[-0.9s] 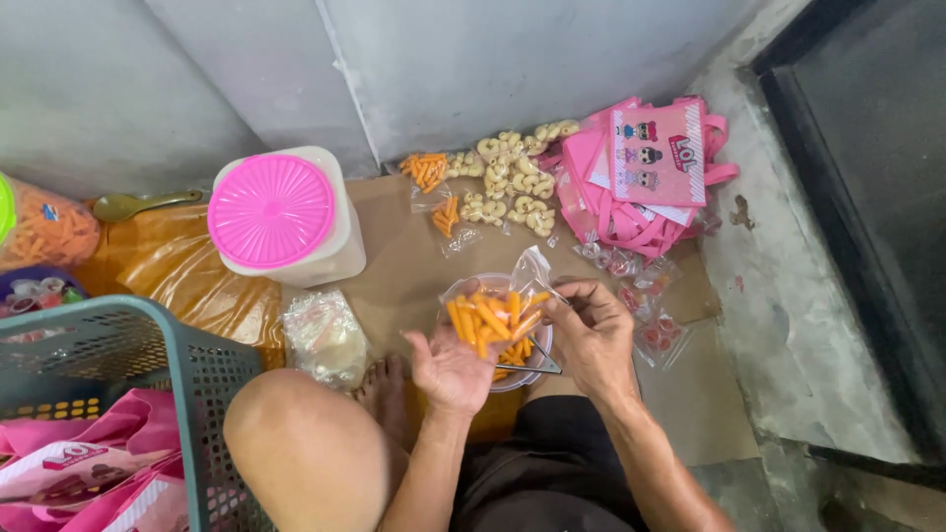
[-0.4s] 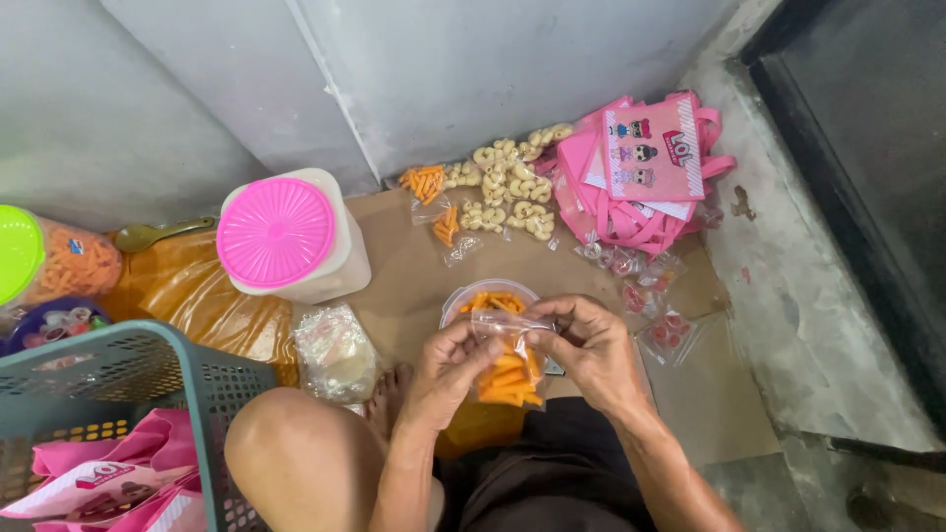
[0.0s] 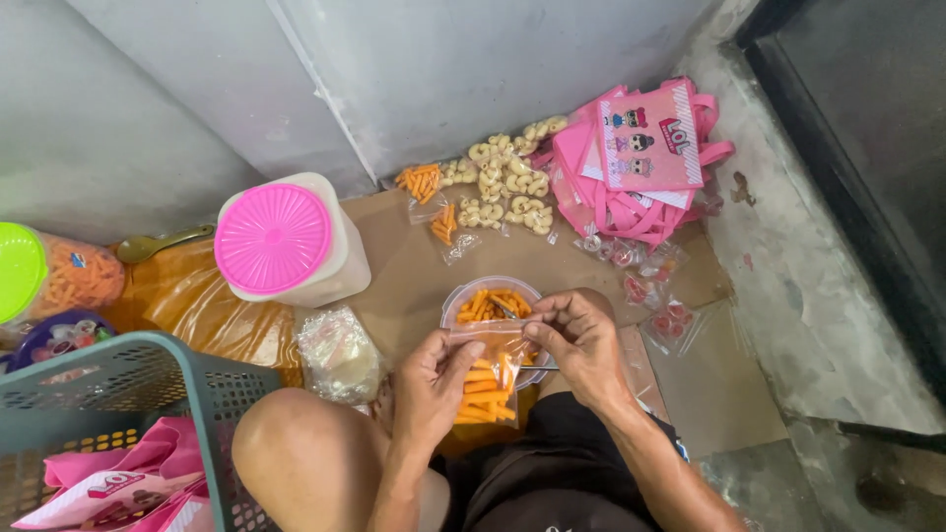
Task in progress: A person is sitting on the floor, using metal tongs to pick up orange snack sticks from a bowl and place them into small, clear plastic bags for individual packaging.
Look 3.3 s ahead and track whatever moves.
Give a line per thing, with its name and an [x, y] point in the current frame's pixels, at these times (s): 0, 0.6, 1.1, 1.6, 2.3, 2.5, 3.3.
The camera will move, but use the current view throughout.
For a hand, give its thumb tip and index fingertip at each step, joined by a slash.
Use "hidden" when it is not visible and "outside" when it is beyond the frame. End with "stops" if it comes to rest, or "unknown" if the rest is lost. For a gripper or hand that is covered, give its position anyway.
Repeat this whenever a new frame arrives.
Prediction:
small clear plastic bag of orange snack sticks: [486, 375] [490, 358] [493, 356] [491, 364] [489, 365] [486, 364] [491, 372]
left hand: [478, 346]/[483, 340] [482, 348]/[464, 325] [485, 350]/[466, 324] [494, 353]/[472, 325] [494, 354]/[463, 316] [482, 354]/[452, 319] [486, 355]/[475, 341]
right hand: [529, 325]/[535, 314] [518, 332]/[533, 326] [512, 336]/[526, 323] [505, 346]/[520, 331] [506, 350]/[525, 333] [509, 349]/[529, 335] [507, 358]/[521, 351]

